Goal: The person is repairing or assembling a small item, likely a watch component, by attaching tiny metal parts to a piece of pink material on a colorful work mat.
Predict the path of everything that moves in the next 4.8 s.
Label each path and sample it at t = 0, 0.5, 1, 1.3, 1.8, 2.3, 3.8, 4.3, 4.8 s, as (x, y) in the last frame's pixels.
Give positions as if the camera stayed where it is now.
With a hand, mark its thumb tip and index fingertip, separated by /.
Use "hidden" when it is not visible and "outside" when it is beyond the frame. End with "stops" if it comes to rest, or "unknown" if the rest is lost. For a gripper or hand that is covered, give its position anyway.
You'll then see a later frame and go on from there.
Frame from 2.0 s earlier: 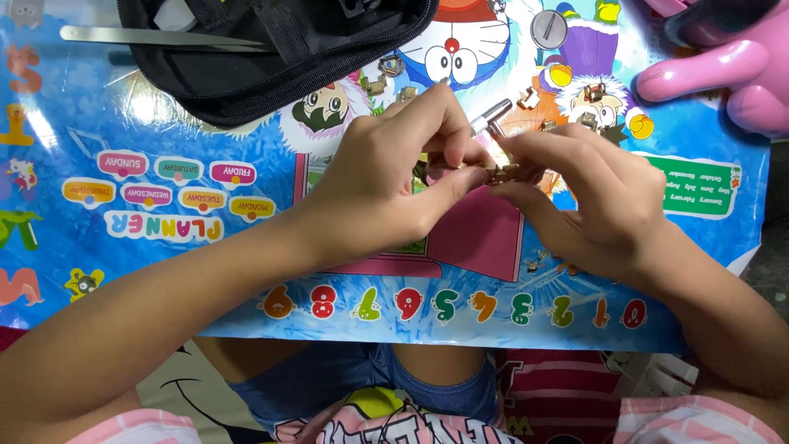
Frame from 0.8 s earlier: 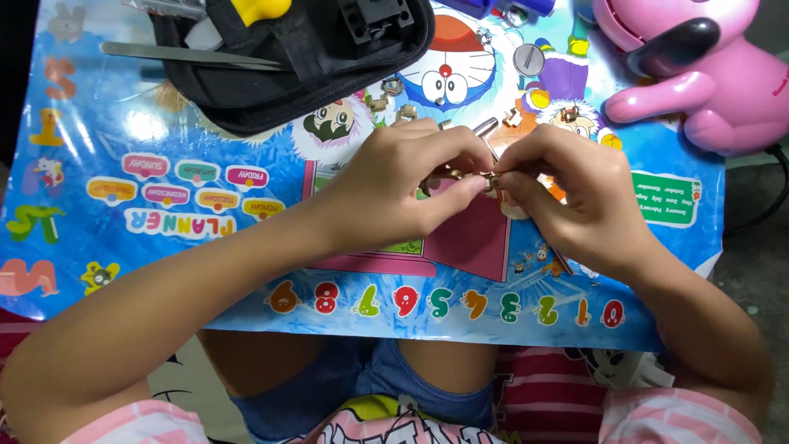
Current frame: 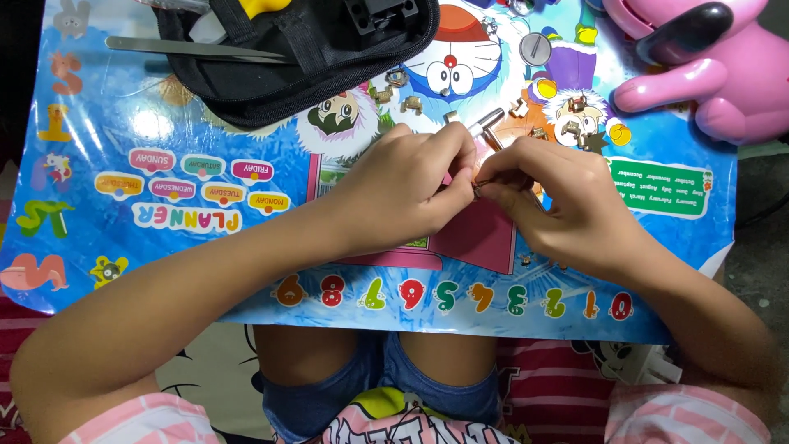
gold metal-band wristwatch: (454, 185) (457, 202) (460, 195) (459, 194) hidden hidden (403, 181) (437, 192) (480, 167)
small gold watch band link: hidden hidden hidden hidden hidden hidden (479, 175) (484, 174) (499, 174)
left hand: (468, 173)/(466, 166) (463, 159)/(462, 151) (459, 159)/(456, 152) (459, 161)/(454, 151) (453, 161)/(449, 152) (452, 153)/(448, 145) (410, 132)/(379, 123) (424, 208)/(439, 187) (481, 176)/(473, 174)
right hand: (493, 197)/(485, 180) (484, 202)/(477, 185) (476, 200)/(479, 184) (475, 200)/(480, 184) (486, 199)/(484, 187) (479, 183)/(486, 178) (483, 177)/(494, 172) (484, 179)/(500, 170) (503, 172)/(512, 161)

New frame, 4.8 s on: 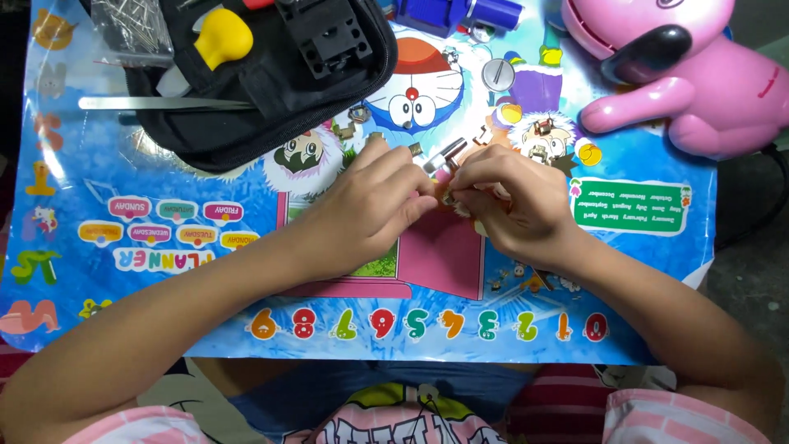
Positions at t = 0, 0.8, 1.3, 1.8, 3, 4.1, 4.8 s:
gold metal-band wristwatch: (429, 194) (400, 191) (403, 201) (401, 208) (382, 192) (381, 194) (378, 188)
small gold watch band link: (450, 199) (433, 199) (433, 199) (440, 204) hidden hidden hidden
left hand: (430, 203)/(424, 201) (421, 190)/(427, 179) (417, 206)/(419, 199) (420, 207)/(425, 200) (416, 189)/(421, 179) (417, 190)/(422, 179) (414, 185)/(416, 172)
right hand: (457, 195)/(459, 187) (441, 198)/(440, 191) (442, 200)/(443, 192) (451, 201)/(445, 200) (450, 205)/(454, 199) (453, 204)/(435, 193) (438, 219)/(433, 215)

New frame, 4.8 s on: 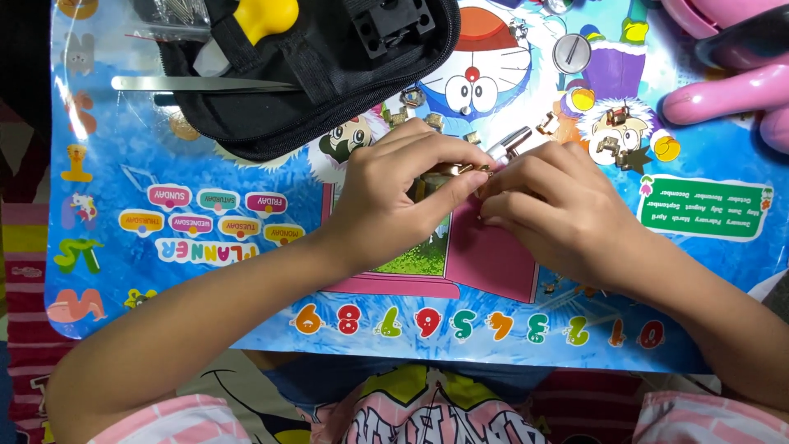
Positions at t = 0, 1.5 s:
gold metal-band wristwatch: (436, 179) (452, 206)
left hand: (476, 178)/(484, 164) (489, 208)/(496, 196)
right hand: (492, 213)/(488, 209) (515, 197)/(515, 194)

